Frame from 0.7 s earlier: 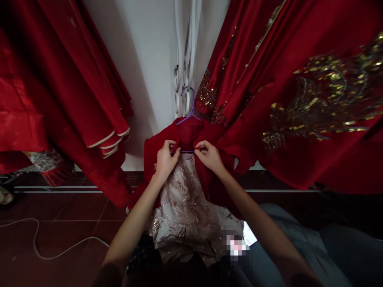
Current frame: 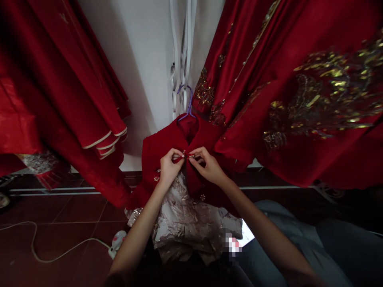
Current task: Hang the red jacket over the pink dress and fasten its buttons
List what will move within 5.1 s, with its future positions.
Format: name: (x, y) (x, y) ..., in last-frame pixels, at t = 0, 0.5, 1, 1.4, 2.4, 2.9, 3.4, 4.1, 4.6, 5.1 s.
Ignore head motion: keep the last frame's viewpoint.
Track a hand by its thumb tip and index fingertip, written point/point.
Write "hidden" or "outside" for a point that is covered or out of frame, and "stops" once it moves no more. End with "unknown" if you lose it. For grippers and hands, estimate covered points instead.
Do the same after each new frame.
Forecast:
red jacket: (189, 163) (189, 165) (189, 166) (188, 165) (188, 167) (189, 171) stops
left hand: (184, 159)/(183, 157) (187, 162)/(189, 158) (188, 161)/(190, 158) (188, 160)/(191, 160) (184, 193)/(186, 186) (198, 205)/(201, 198) (159, 170)/(156, 164) (161, 168)/(158, 167) (161, 168)/(162, 165) (165, 170)/(164, 165)
right hand: (191, 161)/(191, 156) (193, 159)/(189, 155) (193, 159)/(189, 149) (192, 160)/(188, 149) (194, 174)/(196, 168) (172, 175)/(174, 169) (172, 177)/(172, 170) (170, 175)/(171, 168) (169, 174)/(169, 167) (170, 169)/(169, 166)

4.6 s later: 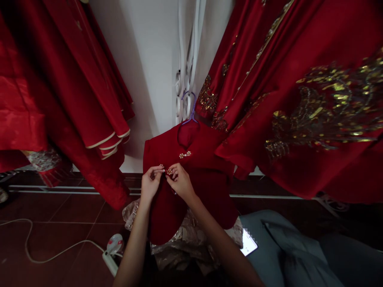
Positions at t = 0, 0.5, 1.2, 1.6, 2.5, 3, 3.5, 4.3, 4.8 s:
left hand: (162, 172)/(163, 169) (166, 174)/(165, 169) (165, 173)/(165, 171) (165, 181)/(165, 178) (172, 192)/(172, 190) (176, 194)/(176, 189) (176, 194)/(176, 190) (153, 184)/(155, 182) (174, 196)/(175, 193)
right hand: (169, 178)/(170, 171) (170, 173)/(170, 170) (170, 171)/(169, 170) (186, 176)/(180, 174) (187, 192)/(191, 192) (180, 188)/(180, 184) (180, 190)/(176, 183) (207, 174)/(204, 171) (182, 196)/(182, 193)

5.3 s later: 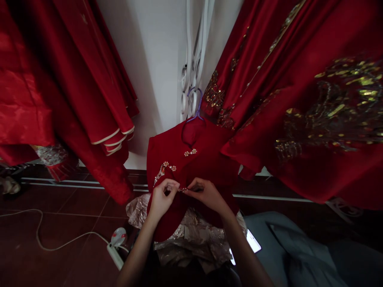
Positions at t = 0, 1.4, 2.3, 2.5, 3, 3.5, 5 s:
red jacket: (192, 173) (193, 175) (193, 174) (192, 174) (184, 155) (142, 190) (142, 190)
pink brocade dress: (193, 235) (193, 235) (193, 235) (193, 235) (198, 204) stops
left hand: (178, 185)/(177, 185) (195, 155)/(194, 153) (182, 148)/(184, 140) (167, 147)/(170, 131) (150, 138)/(153, 138) (153, 163)/(149, 154) (187, 171)/(188, 167)
right hand: (186, 193)/(189, 191) (197, 208)/(197, 203) (193, 144)/(195, 137) (193, 143)/(212, 137) (217, 145)/(226, 141) (236, 141)/(230, 142) (263, 148)/(264, 147)

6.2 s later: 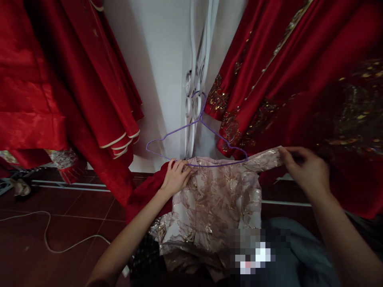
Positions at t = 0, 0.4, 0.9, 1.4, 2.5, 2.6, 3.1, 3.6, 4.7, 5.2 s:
red jacket: (148, 194) (148, 194) (148, 194) (148, 194) (148, 194) (148, 194) (148, 194) (148, 194) (148, 194) (154, 200)
pink brocade dress: (212, 211) (216, 212) (215, 212) (214, 212) (220, 216) (220, 216) (216, 213) stops
left hand: (191, 174)/(192, 170) (194, 174)/(195, 171) (190, 173)/(193, 169) (190, 171)/(192, 168) (215, 177)/(213, 177) (210, 176)/(208, 175) (161, 156)/(160, 155) (159, 157)/(158, 157) (169, 139)/(172, 142) (162, 178)/(160, 174)
right hand: (281, 153)/(283, 150) (279, 148)/(278, 145) (284, 152)/(283, 149) (289, 155)/(288, 151) (252, 132)/(248, 134) (249, 134)/(247, 137) (252, 131)/(252, 137) (254, 131)/(253, 136) (246, 136)/(245, 142) (245, 136)/(245, 143)

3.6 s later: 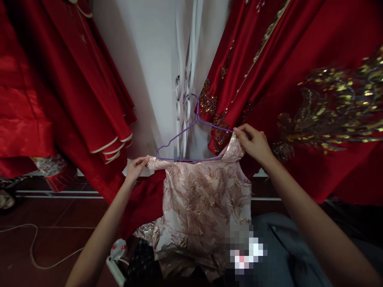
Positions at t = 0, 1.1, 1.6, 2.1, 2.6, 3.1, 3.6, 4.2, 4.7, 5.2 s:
red jacket: (144, 203) (144, 203) (144, 203) (139, 192) (172, 177) (163, 175) (171, 159) (179, 157) (190, 170) (188, 170)
pink brocade dress: (205, 211) (202, 211) (204, 209) (205, 209) (211, 210) (191, 224) stops
left hand: (149, 160)/(149, 159) (158, 142)/(161, 145) (153, 181)/(151, 177) (146, 141)/(144, 147) (188, 129)/(184, 137) (175, 141)/(171, 146) (176, 141)/(171, 148) (178, 145)/(176, 146) (178, 149)/(173, 149) (169, 157)/(167, 153)
right hand: (235, 131)/(235, 136) (229, 136)/(229, 142) (228, 136)/(229, 142) (228, 137)/(228, 143) (218, 140)/(223, 148) (190, 150)/(195, 151) (225, 132)/(222, 124) (243, 135)/(240, 141) (197, 186)/(196, 182) (199, 156)/(201, 155)

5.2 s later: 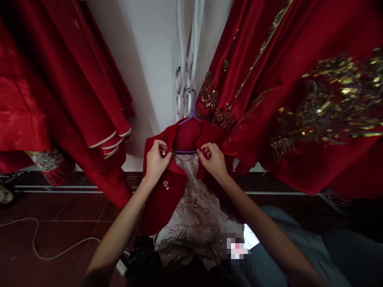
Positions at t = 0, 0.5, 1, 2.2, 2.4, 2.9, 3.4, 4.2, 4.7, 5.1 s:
red jacket: (190, 163) (191, 169) (191, 170) (190, 169) (191, 170) (191, 167) (190, 171) stops
left hand: (170, 151)/(168, 147) (187, 161)/(190, 152) (188, 161)/(188, 159) (188, 157)/(193, 154) (190, 159)/(195, 158) (192, 161)/(194, 161) (185, 161)/(186, 159) (180, 170)/(177, 169) (169, 169)/(160, 165) (169, 169)/(164, 165)
right hand: (200, 151)/(202, 150) (193, 159)/(194, 155) (194, 160)/(195, 157) (194, 175)/(197, 153) (207, 177)/(206, 163) (210, 163)/(208, 152) (183, 176)/(176, 160) (182, 180)/(187, 173) (173, 167)/(175, 163) (170, 166)/(172, 164)

